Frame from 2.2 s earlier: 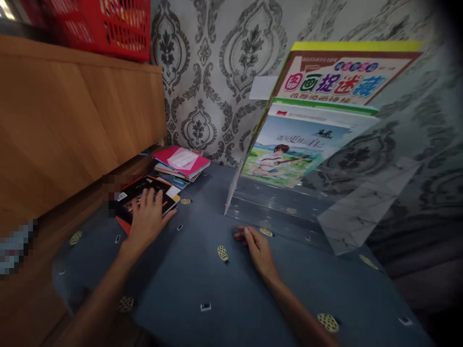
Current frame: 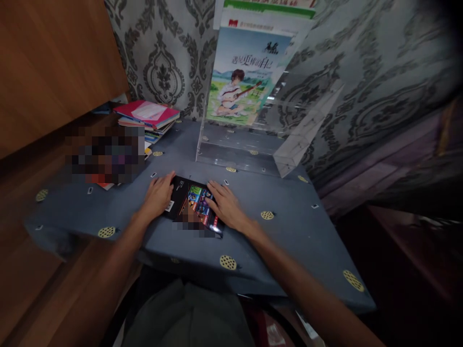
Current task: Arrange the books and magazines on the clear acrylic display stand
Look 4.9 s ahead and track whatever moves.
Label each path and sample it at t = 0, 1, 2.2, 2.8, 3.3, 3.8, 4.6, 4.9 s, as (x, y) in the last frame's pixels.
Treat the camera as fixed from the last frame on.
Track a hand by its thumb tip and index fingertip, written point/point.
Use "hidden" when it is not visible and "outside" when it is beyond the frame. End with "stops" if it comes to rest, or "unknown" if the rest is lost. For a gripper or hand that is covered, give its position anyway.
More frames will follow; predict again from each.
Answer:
red and black folk culture book with a mask on the cover: (194, 205) (197, 215) (199, 198) (200, 198) (206, 192) (208, 192) (204, 202) (203, 202)
left hand: (171, 185)/(175, 174) (171, 188)/(179, 177) (183, 196)/(184, 184) (198, 221)/(199, 202) (195, 201)/(191, 208) (187, 178)/(187, 188) (185, 180)/(189, 174) (188, 185)/(190, 176)
right hand: (205, 199)/(203, 184) (206, 254)/(208, 212) (212, 211)/(214, 182) (214, 225)/(214, 186) (223, 198)/(220, 185) (234, 189)/(224, 193) (192, 195)/(190, 182) (215, 187)/(212, 176)

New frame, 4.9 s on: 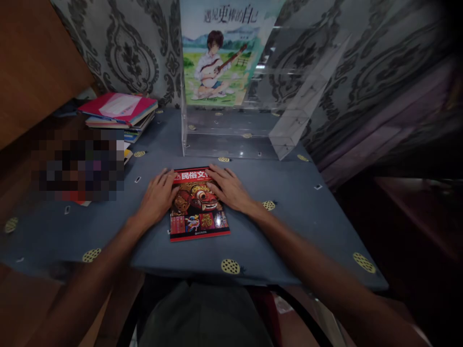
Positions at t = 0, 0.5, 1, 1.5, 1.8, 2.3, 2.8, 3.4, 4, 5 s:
red and black folk culture book with a mask on the cover: (197, 202) (198, 201) (198, 201) (197, 201) (195, 201) (187, 201) (188, 200) (190, 201) (194, 203) (186, 213)
left hand: (177, 187)/(179, 175) (199, 237)/(198, 208) (199, 236)/(198, 208) (194, 231)/(191, 204) (175, 206)/(176, 190) (175, 173)/(181, 168) (179, 173)/(182, 170) (158, 184)/(156, 188) (163, 185)/(156, 187) (146, 186)/(144, 180)
right hand: (207, 184)/(204, 171) (208, 184)/(204, 171) (217, 202)/(209, 189) (226, 241)/(215, 228) (220, 239)/(210, 231) (198, 190)/(195, 180) (204, 188)/(197, 180) (207, 192)/(201, 187) (209, 189)/(204, 189) (186, 188)/(183, 176)

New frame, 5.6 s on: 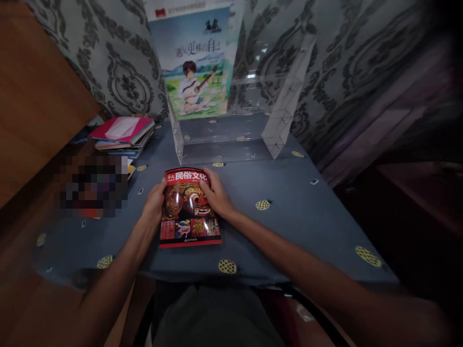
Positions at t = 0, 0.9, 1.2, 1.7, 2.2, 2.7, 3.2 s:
red and black folk culture book with a mask on the cover: (188, 205) (196, 201) stops
left hand: (167, 179)/(174, 180) (173, 170)/(183, 174) stops
right hand: (199, 179)/(199, 167) (213, 162)/(203, 170) stops

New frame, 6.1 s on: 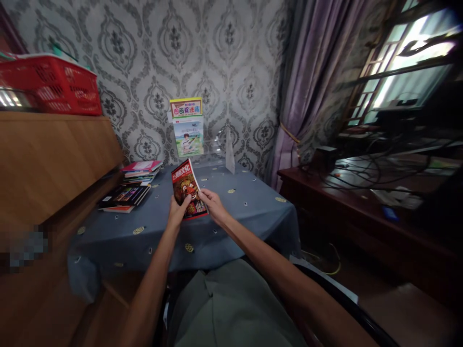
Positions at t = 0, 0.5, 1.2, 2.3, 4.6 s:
red and black folk culture book with a mask on the cover: (188, 190) (184, 197) (194, 182) (194, 200) (193, 199)
right hand: (197, 194)/(194, 195) (193, 202)/(188, 202) (197, 180)/(195, 180) (197, 158)/(197, 160) (189, 169)/(186, 175)

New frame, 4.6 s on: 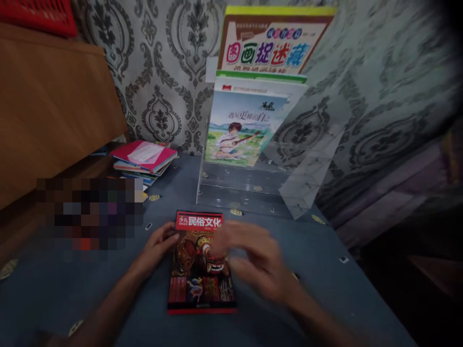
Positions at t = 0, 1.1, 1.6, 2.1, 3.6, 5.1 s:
black book with colorful pictures and a barcode: (95, 206) (97, 208) (109, 213) (117, 213) (116, 212) (116, 217)
left hand: (182, 236)/(183, 229) (113, 219)/(108, 205) (134, 223)/(128, 209) (110, 178)/(103, 185) (87, 193)/(87, 198) (73, 208)/(78, 205)
right hand: (207, 256)/(198, 252) (199, 242)/(200, 224) (200, 241)/(201, 225) (130, 214)/(136, 221) unknown

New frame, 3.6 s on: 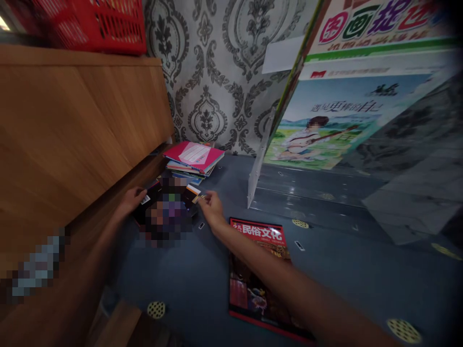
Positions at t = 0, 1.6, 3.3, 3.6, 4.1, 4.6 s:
left hand: (148, 189)/(147, 192) (138, 200)/(141, 198) unknown

